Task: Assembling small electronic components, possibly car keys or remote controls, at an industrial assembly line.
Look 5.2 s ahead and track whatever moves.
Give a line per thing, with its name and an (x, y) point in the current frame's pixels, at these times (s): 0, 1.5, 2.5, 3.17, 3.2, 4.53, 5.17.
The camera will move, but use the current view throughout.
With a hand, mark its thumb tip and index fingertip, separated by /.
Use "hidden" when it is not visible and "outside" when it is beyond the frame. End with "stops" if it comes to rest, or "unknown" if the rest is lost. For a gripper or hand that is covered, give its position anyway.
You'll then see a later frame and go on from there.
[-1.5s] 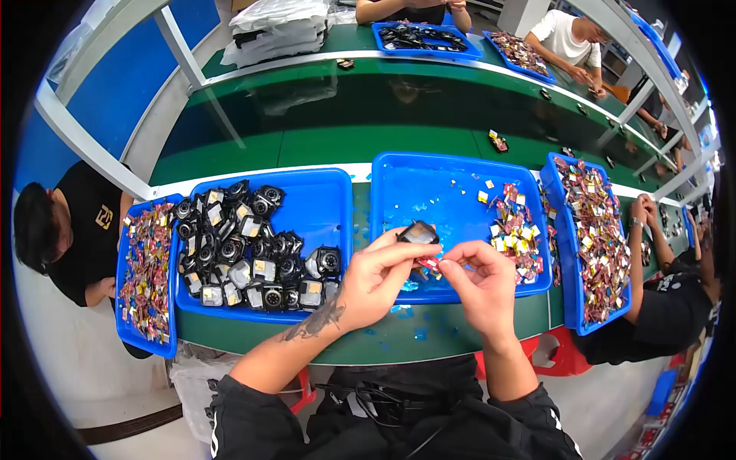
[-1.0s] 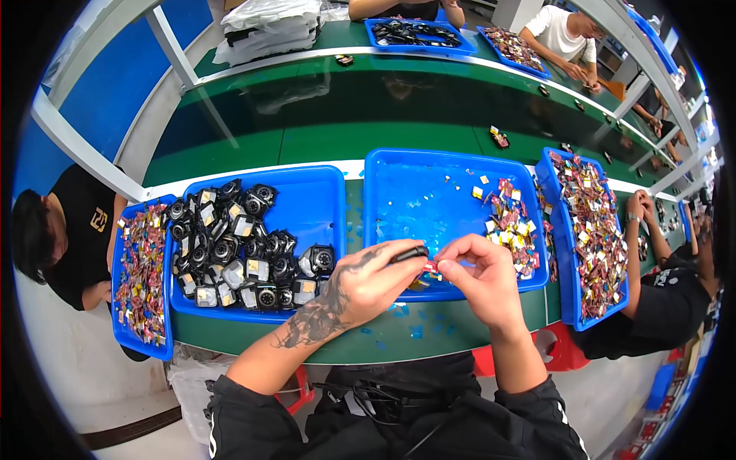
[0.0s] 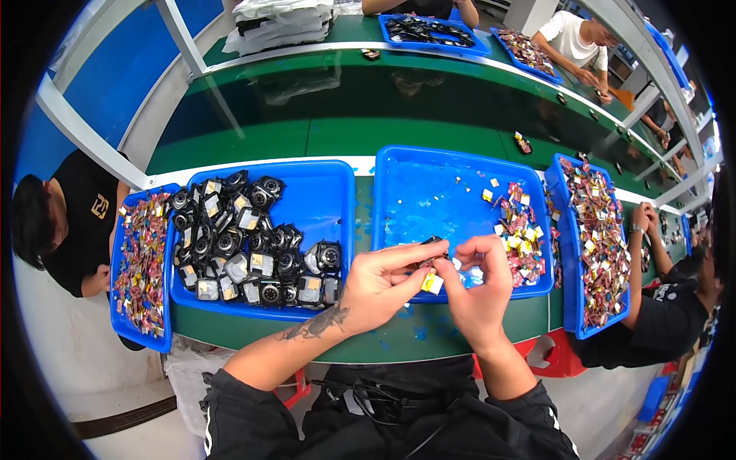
black watch casing: (430, 248) (484, 133) stops
red circuit board with battery: (431, 271) (483, 129) stops
black watch casing: (328, 256) (397, 246) (420, 264) (403, 244) (408, 250) (419, 242) (429, 239)
red circuit board with battery: hidden hidden (439, 275) (432, 275) (433, 279) (431, 274) (422, 269)
left hand: (424, 272)/(439, 242) (399, 250)/(404, 243) (423, 284)/(439, 270) (428, 283)/(425, 271) (428, 284)/(425, 271) (422, 259)/(425, 229) (417, 259)/(426, 229)
right hand: (439, 260)/(461, 250) (446, 225)/(446, 211) (438, 250)/(435, 250) (437, 270)/(438, 272) (439, 268)/(440, 272) (437, 247)/(431, 237) (441, 258)/(442, 250)

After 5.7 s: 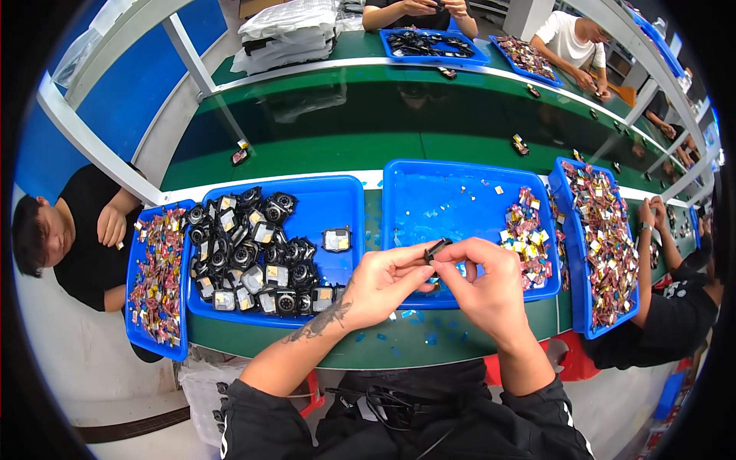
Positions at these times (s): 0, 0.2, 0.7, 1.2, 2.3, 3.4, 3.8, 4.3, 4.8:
black watch casing: (437, 250) (442, 257) (429, 241) (437, 247) (445, 246) (396, 184) (440, 136) (471, 139) (471, 139)
red circuit board with battery: (435, 276) (437, 277) (437, 269) (449, 275) (447, 253) (389, 187) (433, 134) (469, 136) (469, 136)
black watch casing: (336, 240) (336, 240) (336, 240) (336, 240) (336, 240) (338, 240) (338, 240) (389, 239) (411, 239)
red circuit board with battery: hidden hidden hidden hidden hidden hidden hidden (516, 229) (445, 262)
left hand: (427, 271)/(438, 242) (428, 270)/(439, 241) (420, 248)/(422, 217) (425, 277)/(437, 257) (438, 282)/(443, 254) (354, 234)/(348, 205) (336, 247)/(332, 225) (397, 240)/(393, 227) (441, 278)/(445, 249)
right hand: (441, 264)/(445, 260) (442, 262)/(461, 253) (447, 269)/(456, 252) (460, 278)/(462, 265) (452, 267)/(469, 260) (425, 173)/(429, 148) (446, 134)/(457, 125) (515, 236)/(512, 228) (485, 253)/(485, 252)

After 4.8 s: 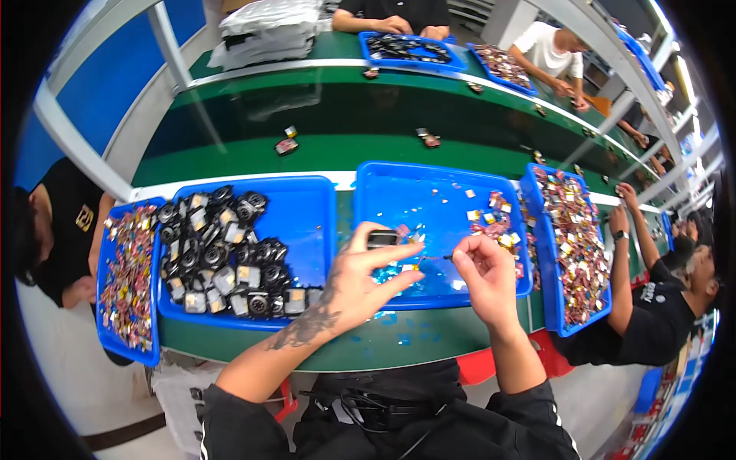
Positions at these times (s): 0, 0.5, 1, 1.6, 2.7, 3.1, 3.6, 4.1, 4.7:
black watch casing: (383, 239) (396, 262) (393, 246) (408, 251) (402, 244) (408, 262) (410, 261) (405, 266) (415, 151)
red circuit board with battery: (416, 263) (419, 280) (396, 272) (409, 279) (414, 273) (428, 282) (421, 269) (416, 268) (412, 149)
left hand: (414, 278)/(417, 250) (411, 291)/(413, 279) (395, 259)/(402, 225) (403, 271)/(409, 243) (398, 277)/(418, 255) (409, 287)/(416, 275) (410, 283)/(417, 253) (409, 280)/(411, 236) (345, 243)/(346, 222)
right hand: (457, 253)/(456, 253) (418, 257)/(417, 258) (424, 263)/(424, 254) (412, 265)/(415, 258) (422, 284)/(430, 270) (437, 285)/(435, 278) (424, 277)/(441, 259) (417, 276)/(436, 242) (425, 162)/(430, 142)

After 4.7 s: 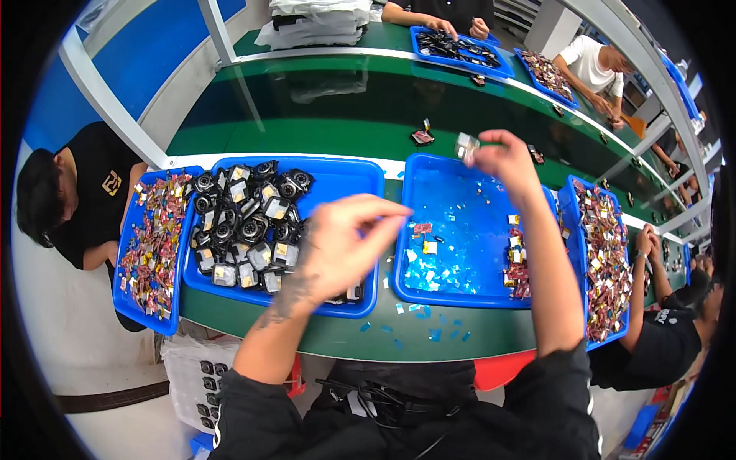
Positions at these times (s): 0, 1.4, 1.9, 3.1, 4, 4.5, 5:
black watch casing: (468, 148) (565, 159) stops
red circuit board with battery: (465, 146) (565, 156) stops
black watch casing: (353, 292) (442, 241) (435, 245) (422, 236) (398, 216) (451, 238) (459, 243)
red circuit board with battery: (422, 231) (465, 272) (455, 278) (447, 264) (467, 271) (449, 262) (451, 278)
left hand: (398, 229)/(400, 208) (456, 278)/(455, 268) (455, 282)/(454, 274) (443, 256)/(447, 246) (397, 209)/(390, 199) (439, 249)/(442, 227) (441, 265)/(450, 234)
right hand: (477, 160)/(483, 142) (473, 266)/(472, 264) (470, 256)/(462, 265) (462, 251)/(460, 242) (480, 256)/(475, 242) (454, 263)/(456, 253) (458, 260)/(463, 251)

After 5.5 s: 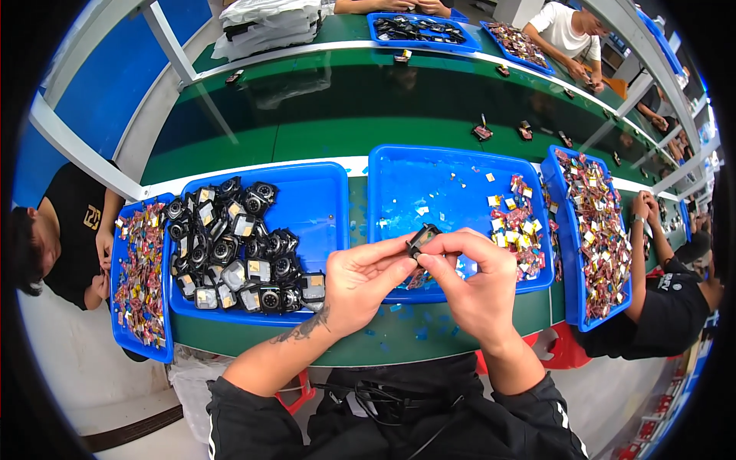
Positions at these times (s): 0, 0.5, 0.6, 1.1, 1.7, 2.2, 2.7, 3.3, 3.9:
black watch casing: (423, 240) (426, 252) (430, 255) (420, 237) (416, 253) (422, 256) (421, 255) (417, 252) (424, 243)
red circuit board with battery: (419, 277) (422, 288) (420, 290) (423, 265) (431, 274) (434, 274) (425, 276) (422, 279) (429, 272)
left hand: (408, 266)/(414, 232) (410, 275)/(417, 243) (410, 276)/(416, 246) (401, 257)/(415, 234) (411, 275)/(422, 259) (421, 280)/(429, 261) (417, 277)/(425, 258) (419, 274)/(427, 259) (419, 270)/(426, 238)
right hand: (425, 260)/(429, 250) (427, 266)/(446, 265) (429, 266)/(455, 264) (434, 273)/(443, 255) (447, 270)/(446, 260) (456, 274)/(456, 254) (435, 283)/(439, 274) (436, 264)/(440, 260) (433, 265)/(439, 260)

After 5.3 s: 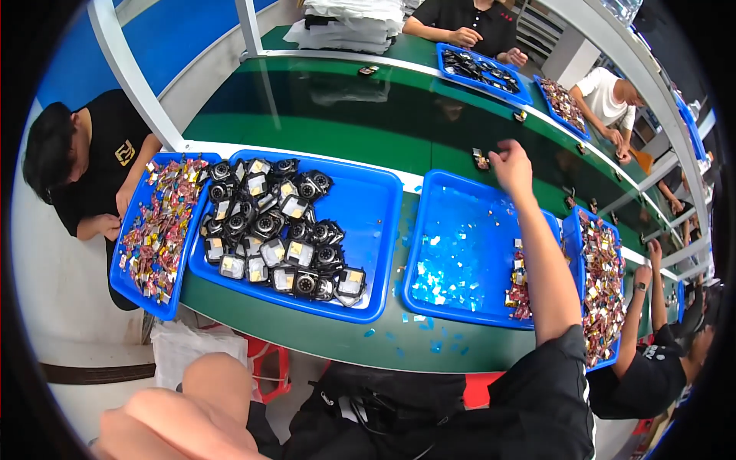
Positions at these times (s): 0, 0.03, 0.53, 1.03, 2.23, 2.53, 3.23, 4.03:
black watch casing: (351, 282) (351, 282) (358, 274) (442, 258) (447, 249) (444, 258) (452, 270) (459, 260)
red circuit board with battery: hidden hidden hidden hidden (486, 274) (458, 279) (464, 280) (447, 291)
left hand: outside outside outside/(340, 434) (437, 249)/(441, 249) (460, 291)/(469, 267) (456, 287)/(455, 280) (462, 282)/(465, 286) (443, 270)/(452, 240)
right hand: (477, 160)/(488, 155) (474, 159)/(481, 153) (366, 262)/(375, 257) (520, 244)/(520, 238) (493, 276)/(497, 274) (468, 276)/(477, 272) (468, 282)/(464, 268) (459, 281)/(462, 270)

